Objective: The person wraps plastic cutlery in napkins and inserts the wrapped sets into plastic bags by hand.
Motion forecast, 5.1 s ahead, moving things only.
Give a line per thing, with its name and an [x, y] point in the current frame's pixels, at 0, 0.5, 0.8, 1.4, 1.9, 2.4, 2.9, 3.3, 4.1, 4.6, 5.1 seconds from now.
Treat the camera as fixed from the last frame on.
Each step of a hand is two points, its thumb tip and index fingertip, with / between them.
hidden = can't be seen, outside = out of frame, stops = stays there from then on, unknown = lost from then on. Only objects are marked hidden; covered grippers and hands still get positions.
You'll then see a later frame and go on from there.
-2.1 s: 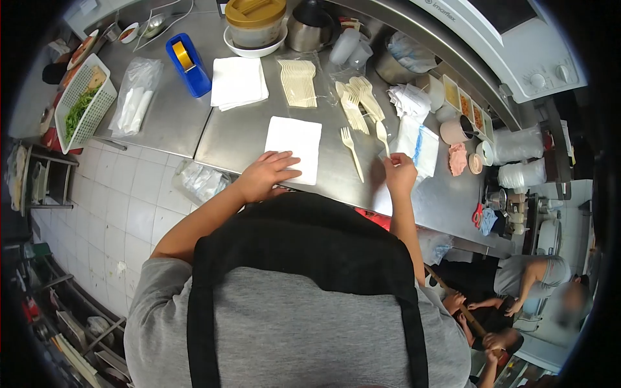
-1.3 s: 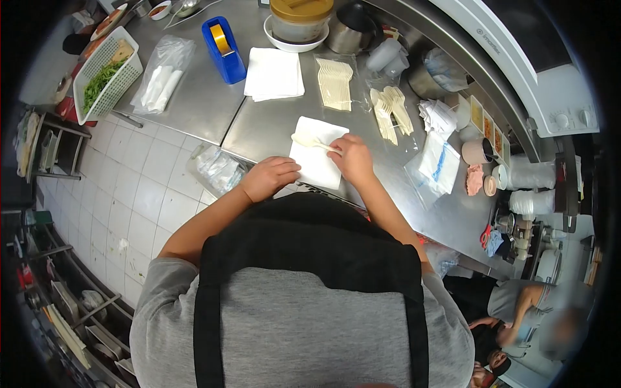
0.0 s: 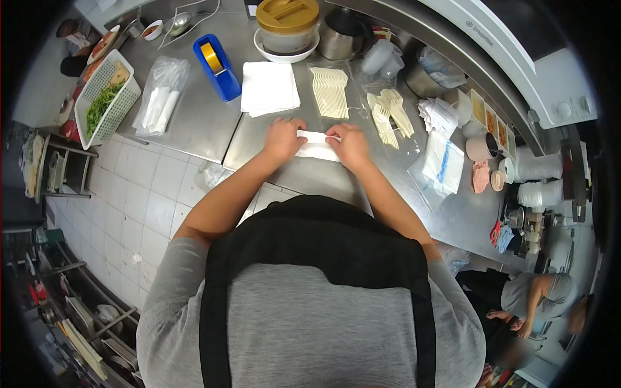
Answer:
white paper napkin: [316, 145] [360, 167] [440, 213] [464, 228] [458, 222] [459, 216] [460, 211] [446, 195] [404, 187] [401, 184] [409, 179]
clear plastic bag: [433, 170] [433, 170] [439, 174] [435, 184] [440, 185] [437, 183] [454, 160] [446, 140] [350, 159] [343, 156] [362, 163]
left hand: [302, 138]/[301, 130] [347, 148]/[347, 141] [433, 167]/[442, 163] [445, 180]/[447, 177] [446, 184]/[442, 182] [449, 184]/[450, 181] [459, 150]/[456, 148] [446, 157]/[442, 155] [400, 184]/[397, 177] [388, 182]/[384, 178] [378, 163]/[376, 162]
right hand: [328, 141]/[330, 134] [367, 172]/[368, 145] [445, 219]/[450, 205] [465, 237]/[465, 226] [461, 230]/[459, 220] [461, 223]/[460, 214] [464, 217]/[461, 207] [451, 200]/[448, 191] [399, 187]/[400, 185] [399, 183]/[399, 181] [407, 178]/[408, 179]

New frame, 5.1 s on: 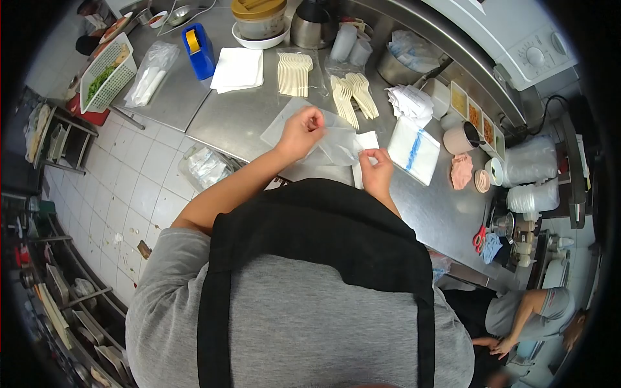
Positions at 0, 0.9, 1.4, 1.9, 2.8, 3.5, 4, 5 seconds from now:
white paper napkin: [364, 155] [358, 163] [336, 132] [304, 144] [300, 151] [268, 129] [117, 72] [148, 75]
clear plastic bag: [312, 136] [318, 121] [347, 116] [322, 142] [313, 143] [288, 121] [127, 56] [155, 63]
left hand: [325, 132]/[321, 130] [340, 153]/[357, 137] [360, 180]/[389, 171] [290, 120]/[291, 110] [283, 113]/[283, 116] [246, 119]/[246, 116] [95, 87]/[90, 86] [145, 71]/[130, 66]
right hand: [361, 153]/[364, 156] [355, 175]/[355, 163] [337, 151]/[337, 133] [304, 159]/[299, 143] [308, 161]/[298, 146] [326, 155]/[338, 109] [341, 146]/[357, 117] [344, 144]/[353, 128]

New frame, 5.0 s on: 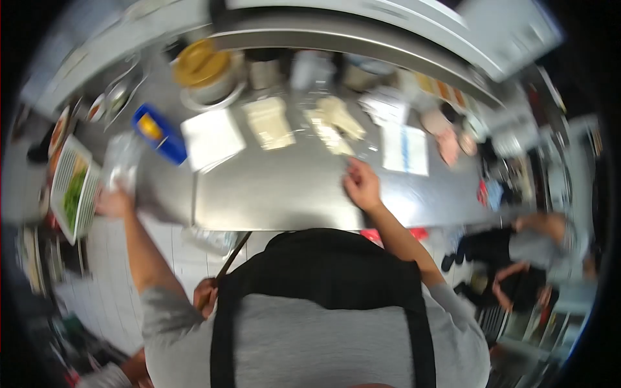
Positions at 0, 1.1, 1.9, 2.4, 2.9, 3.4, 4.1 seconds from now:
clear plastic bag: [121, 163] [121, 176] stops
pink cloth: [447, 146] [449, 178] stops
cream plastic spoon: hidden hidden hidden hidden hidden [348, 134] [380, 169]
left hand: [117, 177]/[98, 178] [411, 226]/[417, 212] [369, 271]/[365, 271] [366, 299]/[361, 301] [382, 291]/[376, 292] [377, 307]/[372, 308] [383, 348]/[378, 350]
right hand: [348, 178]/[351, 160] [451, 198]/[454, 193] [301, 149]/[300, 143] [297, 140]/[301, 140] [351, 187]/[354, 191] [357, 145]/[356, 145] [386, 182]/[388, 175]

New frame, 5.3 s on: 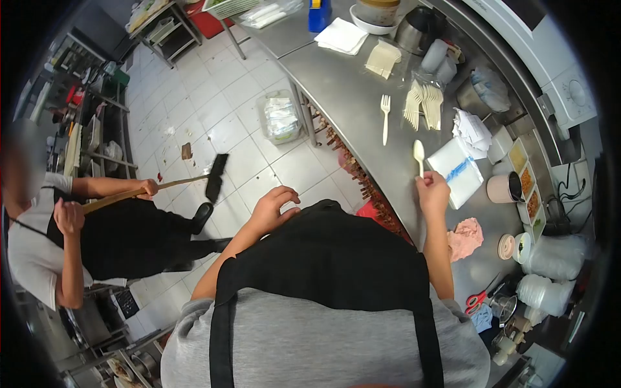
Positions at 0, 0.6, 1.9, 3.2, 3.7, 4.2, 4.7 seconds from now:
cream plastic fork: [385, 118] [385, 109] [390, 120] [344, 95] hidden hidden hidden
cream plastic spoon: [420, 158] [385, 105] [389, 117] [342, 92] hidden hidden hidden
white paper napkin: hidden [335, 25] [343, 47] [334, 92] [344, 80] [350, 88] [390, 118]
left hand: [298, 211]/[297, 203] [306, 104]/[308, 97] [334, 71]/[345, 70] [315, 108]/[326, 104] [334, 88]/[339, 81] [340, 85]/[343, 79] [384, 99]/[388, 93]
right hand: [419, 176]/[424, 176] [382, 123]/[387, 123] [392, 132]/[396, 130] [348, 105]/[351, 100] [351, 101]/[357, 95] [363, 97]/[367, 82] [392, 132]/[401, 110]

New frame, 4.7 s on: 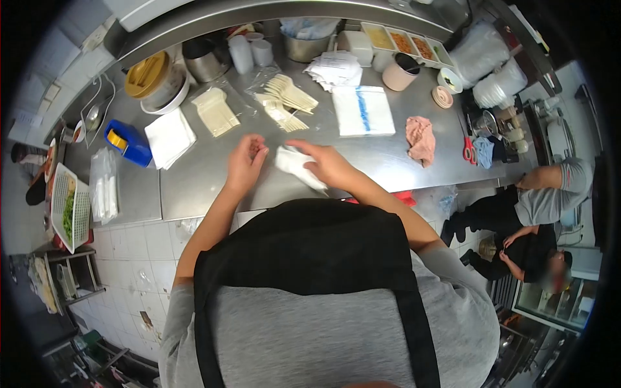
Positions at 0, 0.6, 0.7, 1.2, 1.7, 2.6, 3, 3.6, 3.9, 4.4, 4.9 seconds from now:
white paper napkin: [299, 167] [428, 165] [430, 164] [452, 166] [445, 156] [442, 160] [403, 149] [394, 146] [405, 147] [380, 169] [383, 167]
clear plastic bag: [363, 111] [363, 111] [363, 111] [363, 111] [364, 112] [361, 116] [365, 120] [360, 115] [371, 97] [323, 132] [336, 129]
left hand: [266, 150]/[262, 142] [367, 124]/[368, 115] [369, 122]/[371, 113] [421, 141]/[422, 140] [367, 115]/[370, 107] [377, 112]/[373, 107] [394, 150]/[385, 142] [382, 141]/[378, 134] [385, 80]/[373, 80] [372, 152]/[363, 151] [370, 149]/[375, 146]
right hand: [307, 167]/[291, 144] [436, 170]/[433, 161] [438, 167]/[435, 159] [459, 172]/[457, 163] [452, 161]/[449, 152] [448, 164]/[445, 156] [404, 143]/[402, 140] [398, 139]/[396, 139] [408, 142]/[405, 142] [379, 151]/[379, 152] [382, 149]/[386, 149]

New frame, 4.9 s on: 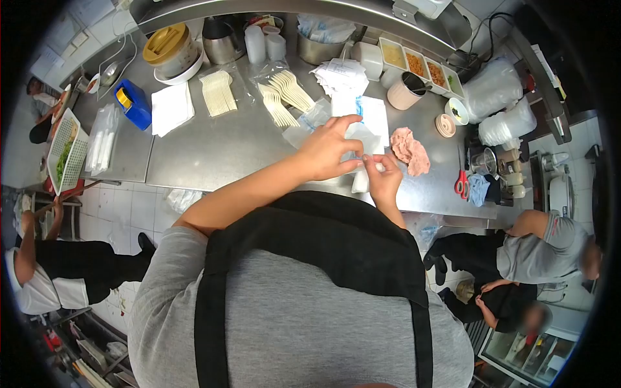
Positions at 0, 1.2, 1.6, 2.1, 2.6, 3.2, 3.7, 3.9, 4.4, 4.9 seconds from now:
white paper napkin: [363, 178] hidden [334, 129] [298, 117] [226, 159] [205, 169] [197, 173] [201, 173] [206, 172] [200, 172]
clear plastic bag: [325, 131] [328, 124] [322, 109] [307, 101] [244, 151] [236, 160] [229, 164] [226, 163] [229, 159] [218, 163]
left hand: [350, 154]/[355, 151] [353, 165]/[364, 155] [349, 174]/[376, 158] [298, 173]/[334, 159] [223, 171]/[225, 133] [209, 147]/[209, 141] [206, 147]/[208, 141] [199, 137]/[201, 138] [204, 146]/[203, 144] [194, 156]/[200, 150]
right hand: [365, 158]/[370, 160] [341, 166]/[347, 152] [346, 146]/[345, 130] [309, 130]/[302, 117] [231, 166]/[230, 148] [210, 185]/[204, 167] [208, 184]/[191, 167] [211, 179]/[200, 170] [214, 184]/[205, 171] [214, 192]/[197, 172]

